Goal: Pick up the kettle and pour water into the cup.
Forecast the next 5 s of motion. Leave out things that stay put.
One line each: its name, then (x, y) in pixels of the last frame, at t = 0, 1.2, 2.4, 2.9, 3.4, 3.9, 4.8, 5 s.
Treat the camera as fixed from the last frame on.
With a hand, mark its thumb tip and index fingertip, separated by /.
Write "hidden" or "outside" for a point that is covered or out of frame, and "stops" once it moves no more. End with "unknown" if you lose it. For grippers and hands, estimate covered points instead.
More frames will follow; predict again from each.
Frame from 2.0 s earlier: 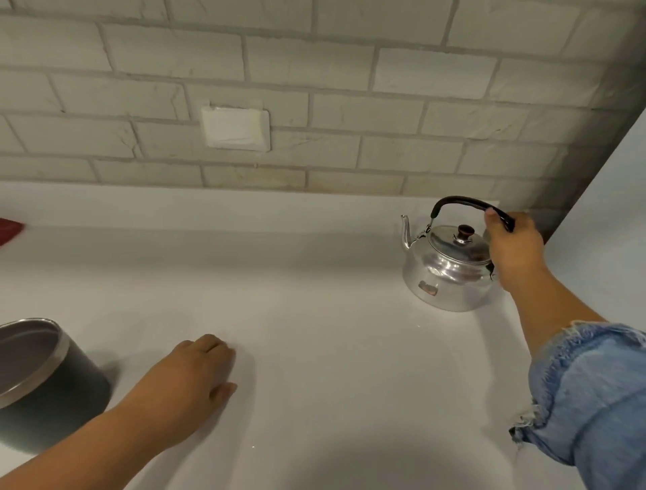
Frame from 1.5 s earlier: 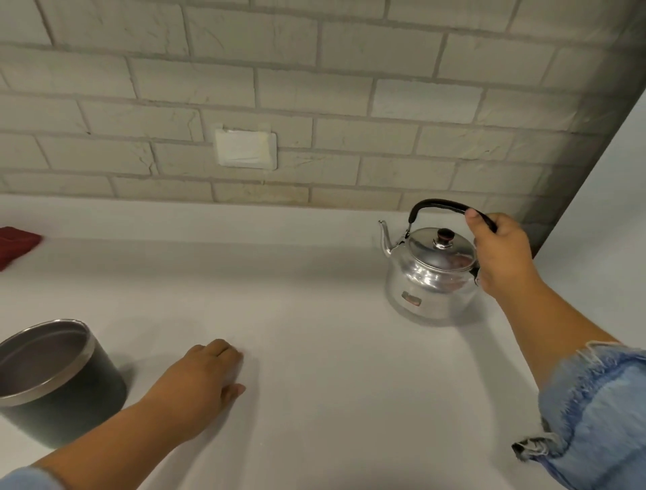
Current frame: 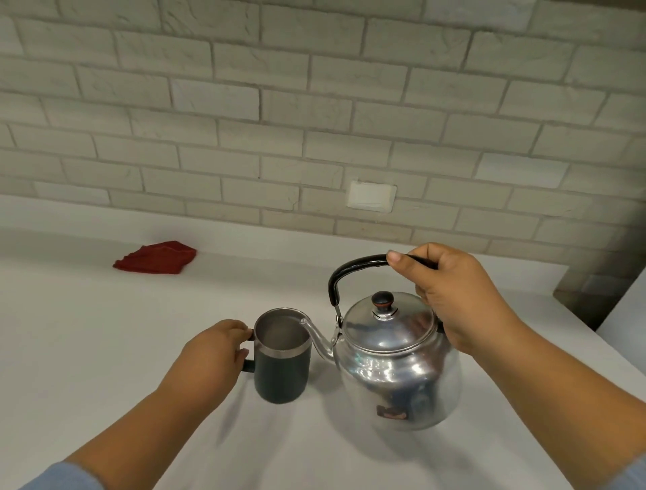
silver kettle with black handle: (396, 359) (413, 352) (436, 353) (438, 350) (444, 350) (442, 347) (449, 340) (450, 339)
dark green mug with steel rim: (282, 357) (296, 352) stops
right hand: (390, 252)/(402, 271) (391, 243)/(407, 259) (387, 239)/(406, 251) (382, 239)/(400, 249) (377, 240)/(400, 251) (369, 239)/(394, 248) (362, 237)/(389, 241) (360, 238)/(387, 240)

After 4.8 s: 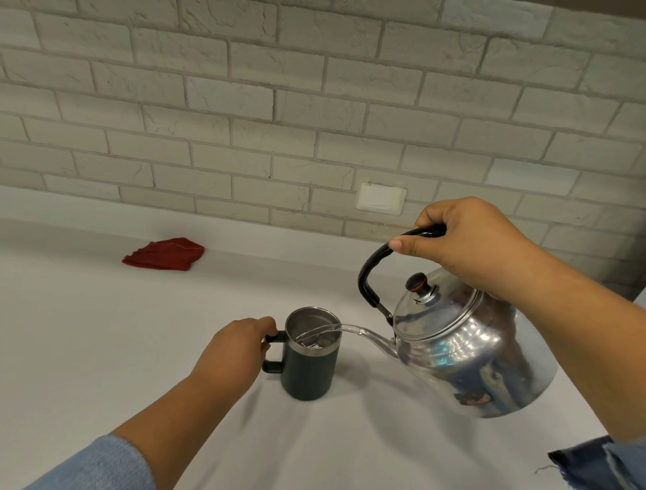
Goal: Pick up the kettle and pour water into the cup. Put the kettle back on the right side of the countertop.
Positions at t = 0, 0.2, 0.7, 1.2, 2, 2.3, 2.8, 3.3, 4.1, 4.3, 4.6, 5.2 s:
silver kettle with black handle: (468, 343) (470, 343) (468, 342) (464, 341) (447, 362) (467, 366) (543, 352) (541, 328) (545, 320) (544, 318) (535, 305) (530, 298)
left hand: (266, 332)/(276, 321) (265, 333)/(276, 324) (264, 333)/(275, 323) (265, 333)/(276, 324) (268, 337)/(275, 325) (276, 329)/(279, 309) (391, 335)/(405, 328) (405, 361)/(413, 354) (386, 370)/(374, 344) (387, 371)/(377, 344) (387, 371)/(378, 341) (384, 373)/(374, 345)
right hand: (384, 239)/(409, 245) (382, 241)/(407, 243) (380, 243)/(404, 245) (374, 244)/(400, 246) (428, 261)/(441, 270) (487, 268)/(492, 280) (545, 271)/(553, 287) (582, 266)/(581, 283) (564, 297)/(601, 304) (531, 318)/(586, 308) (528, 308)/(560, 291) (528, 304)/(547, 284)

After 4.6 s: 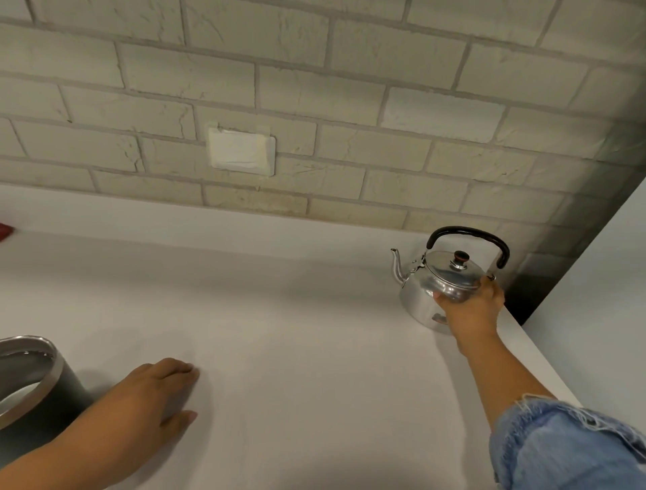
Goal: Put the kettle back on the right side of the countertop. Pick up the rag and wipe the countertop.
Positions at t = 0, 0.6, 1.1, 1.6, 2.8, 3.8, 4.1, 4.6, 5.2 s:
red rag: (5, 231) (5, 231) (5, 231) (5, 231) (5, 231) (13, 256) outside (47, 457) (586, 463)
left hand: (202, 408)/(207, 359) (198, 410)/(204, 364) (208, 413)/(222, 362) outside outside outside outside outside outside/(6, 489)
right hand: (431, 294)/(474, 271) (434, 289)/(461, 261) (387, 294)/(386, 284) (218, 376)/(210, 381) (118, 454)/(168, 394) (114, 452)/(167, 391) (111, 435)/(167, 387) unknown

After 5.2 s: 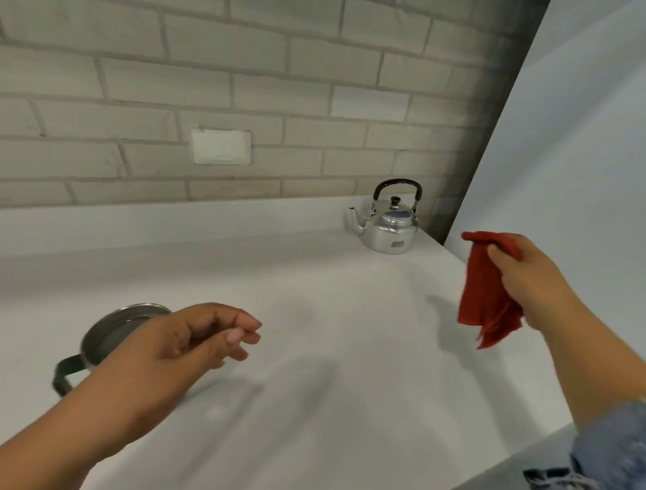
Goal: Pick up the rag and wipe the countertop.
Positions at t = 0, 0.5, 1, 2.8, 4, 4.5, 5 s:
red rag: (490, 291) (486, 305) (389, 323) (345, 266) (294, 321) (331, 290) (418, 341)
left hand: (231, 340)/(256, 324) (305, 345)/(309, 331) (314, 338)/(303, 323) (63, 461)/(43, 446) (98, 426)/(73, 400) (92, 429)/(62, 415) (89, 429)/(54, 410)
right hand: (490, 243)/(485, 234) (477, 317)/(479, 299) (390, 310)/(376, 298) (344, 255)/(336, 244) (283, 318)/(258, 326) (343, 305)/(327, 291) (395, 307)/(387, 298)

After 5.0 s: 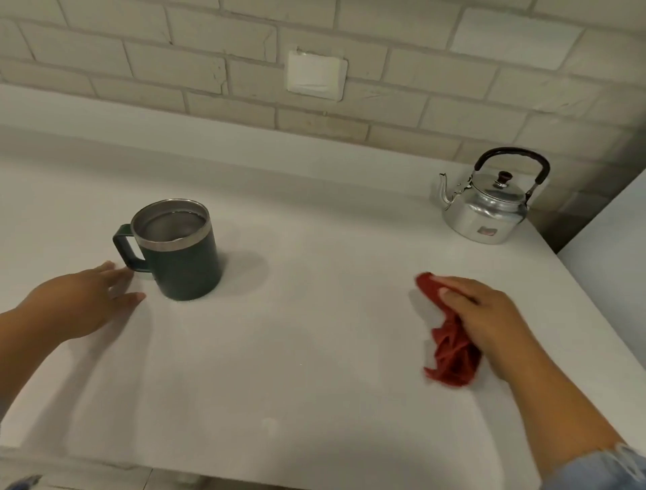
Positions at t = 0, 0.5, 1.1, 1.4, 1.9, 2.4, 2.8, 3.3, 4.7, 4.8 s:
dark green mug with steel rim: (179, 250) (179, 250) (179, 250) (179, 250) (179, 250) (179, 250) (179, 250) (179, 250) (157, 234) (148, 217)
red rag: (451, 338) (337, 314) (401, 297) (296, 289) (323, 336) (213, 339) (138, 363) (154, 363) (258, 290) (230, 291)
left hand: (141, 289)/(128, 267) (141, 288)/(129, 267) (131, 298)/(131, 264) (130, 297)/(132, 263) (129, 297)/(131, 261) (93, 292)/(110, 271) (45, 291)/(66, 270) (2, 303)/(23, 273) (106, 215)/(108, 229) (94, 201)/(99, 212)
right hand: (439, 291)/(431, 277) (331, 341)/(343, 300) (395, 275)/(407, 261) (289, 277)/(284, 251) (326, 299)/(305, 278) (212, 333)/(224, 286) (132, 330)/(117, 301) (148, 336)/(157, 300) (259, 267)/(268, 241) (231, 271)/(236, 237)

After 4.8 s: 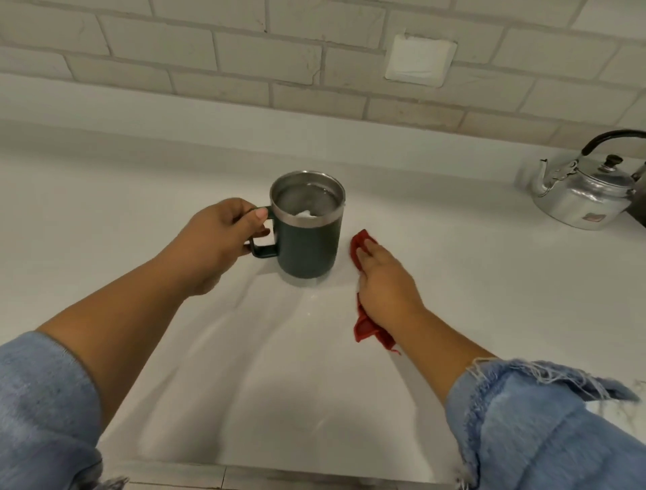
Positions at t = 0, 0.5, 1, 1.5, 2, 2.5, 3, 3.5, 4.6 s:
dark green mug with steel rim: (307, 224) (313, 210) (330, 237) (340, 236) stops
red rag: (364, 293) (319, 346) (395, 355) (397, 361) (190, 322) (252, 346) (185, 320) (201, 253) (122, 232)
left hand: (263, 210)/(267, 222) (271, 191)/(272, 205) (293, 220)/(293, 233) (214, 213)/(222, 212) outside outside outside/(1, 318) outside outside
right hand: (365, 273)/(363, 237) (321, 305)/(289, 282) (389, 344)/(386, 304) (383, 352)/(391, 310) (180, 327)/(188, 271) (242, 319)/(233, 283) (196, 290)/(168, 263) (194, 236)/(211, 207) (111, 213)/(93, 197)

